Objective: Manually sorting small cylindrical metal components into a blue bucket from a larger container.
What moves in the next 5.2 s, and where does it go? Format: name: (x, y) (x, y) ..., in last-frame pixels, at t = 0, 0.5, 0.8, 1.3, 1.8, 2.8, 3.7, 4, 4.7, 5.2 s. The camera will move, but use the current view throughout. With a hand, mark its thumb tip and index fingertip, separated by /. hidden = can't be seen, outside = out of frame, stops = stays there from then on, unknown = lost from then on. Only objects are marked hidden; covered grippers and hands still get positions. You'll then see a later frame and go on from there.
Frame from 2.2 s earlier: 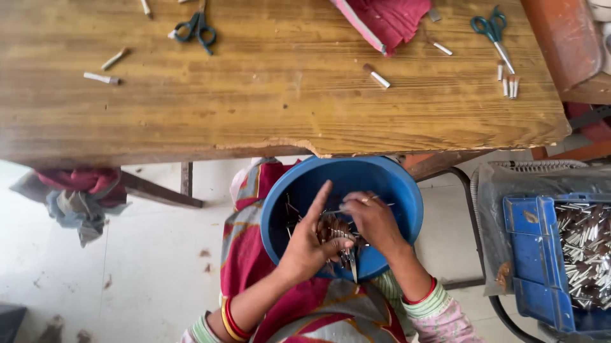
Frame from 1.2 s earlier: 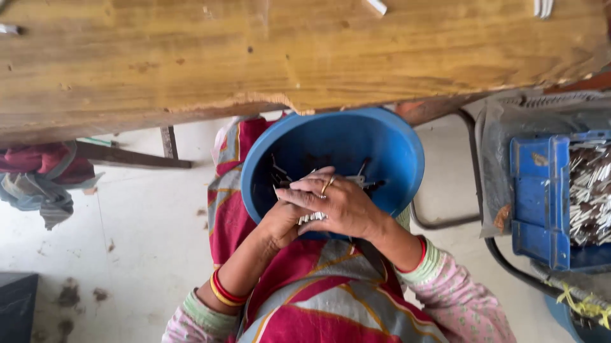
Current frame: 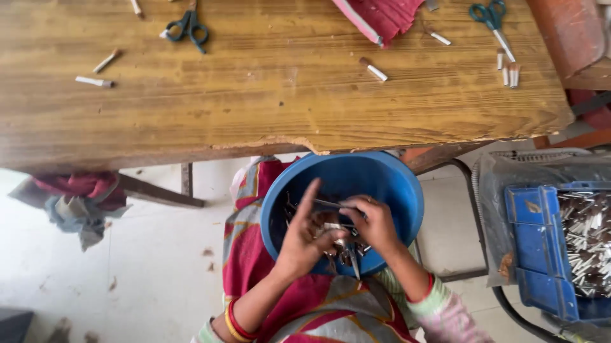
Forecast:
bunch of small brush heads with metal ferrules: (327, 226) (327, 225) (325, 224) (327, 223) (323, 218) (328, 226) (327, 231) (327, 227) (309, 220) (325, 227)
flat grey metal comb: (332, 205) (333, 204) (329, 207) (337, 202) (334, 218) hidden hidden hidden (340, 194) (336, 217)
left hand: (339, 232)/(314, 180) (342, 233)/(312, 180) (339, 231)/(312, 179) (342, 233)/(317, 178) (336, 230)/(320, 184) (336, 226)/(338, 211) (334, 243)/(333, 190) (343, 234)/(346, 220) (313, 211)/(309, 190) (336, 236)/(315, 184)
right hand: (348, 210)/(342, 206) (349, 210)/(341, 207) (347, 208)/(340, 204) (352, 206)/(343, 201) (352, 207)/(347, 205) (318, 253)/(313, 202) (337, 222)/(349, 226) (324, 236)/(324, 204) (350, 206)/(347, 197) (353, 213)/(340, 207)

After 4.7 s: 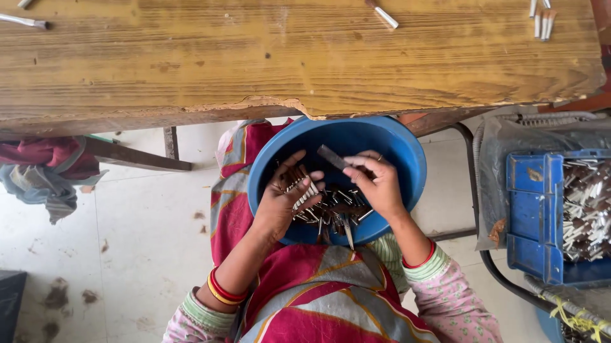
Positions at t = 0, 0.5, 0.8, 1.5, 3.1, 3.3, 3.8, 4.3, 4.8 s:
bunch of small brush heads with metal ferrules: (302, 189) (319, 197) (318, 196) (307, 192) hidden (306, 200) (313, 203) (310, 190) (313, 194)
flat grey metal comb: (336, 159) (331, 185) (327, 177) (332, 203) hidden (332, 158) (322, 204) (326, 191) (331, 178)
left hand: (307, 180)/(302, 156) (331, 206)/(308, 150) stops
right hand: (347, 173)/(344, 163) (351, 181)/(336, 174) (347, 184)/(331, 170) (348, 183)/(332, 171) (320, 194)/(316, 191) (346, 177)/(341, 171) (345, 192)/(336, 187) (339, 186)/(339, 184) (352, 178)/(342, 173)

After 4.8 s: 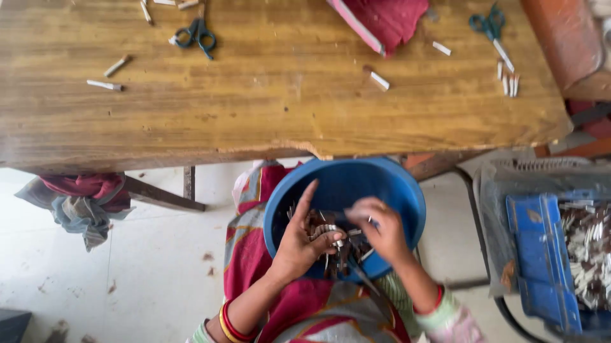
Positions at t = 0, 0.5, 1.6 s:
bunch of small brush heads with metal ferrules: (323, 229) (333, 236) (325, 226)
flat grey metal comb: (339, 216) (339, 213) (338, 231)
left hand: (341, 239)/(317, 184) (346, 245)/(329, 194) (338, 229)/(331, 200)
right hand: (358, 218)/(348, 212) (358, 219)/(352, 217) (335, 244)/(346, 236)

